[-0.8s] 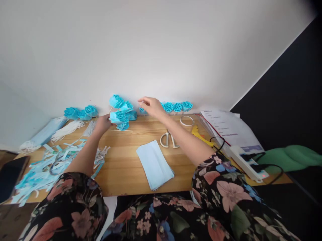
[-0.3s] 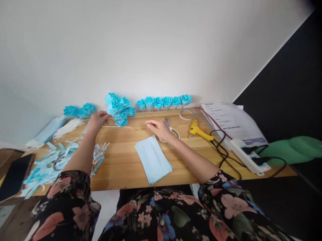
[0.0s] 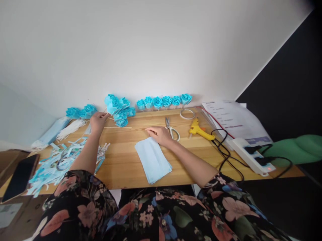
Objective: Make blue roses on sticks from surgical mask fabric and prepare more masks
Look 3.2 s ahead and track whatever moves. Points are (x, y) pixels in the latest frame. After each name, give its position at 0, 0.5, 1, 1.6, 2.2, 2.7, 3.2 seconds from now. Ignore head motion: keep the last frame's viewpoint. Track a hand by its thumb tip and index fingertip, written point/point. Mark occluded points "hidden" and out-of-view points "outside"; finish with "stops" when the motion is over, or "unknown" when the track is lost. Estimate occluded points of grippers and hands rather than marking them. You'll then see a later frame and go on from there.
bunch of blue roses on sticks: (112, 104) (113, 107) (115, 104) (108, 102) (102, 100) (107, 102) (106, 102)
blue rose on a stick: (124, 103) (124, 103) (124, 103) (124, 103) (117, 103) (120, 105) (120, 105)
left hand: (109, 114)/(107, 114) (108, 115)/(109, 115) (110, 113)/(110, 115) (108, 112)/(106, 114) (102, 111)/(101, 115) (103, 111)/(103, 114) (107, 110)/(104, 111)
right hand: (149, 131)/(144, 131) (149, 133)/(144, 133) (148, 133)/(144, 133) (134, 111)/(130, 103) (120, 102)/(117, 100) (134, 110)/(129, 105) (149, 129)/(144, 126)

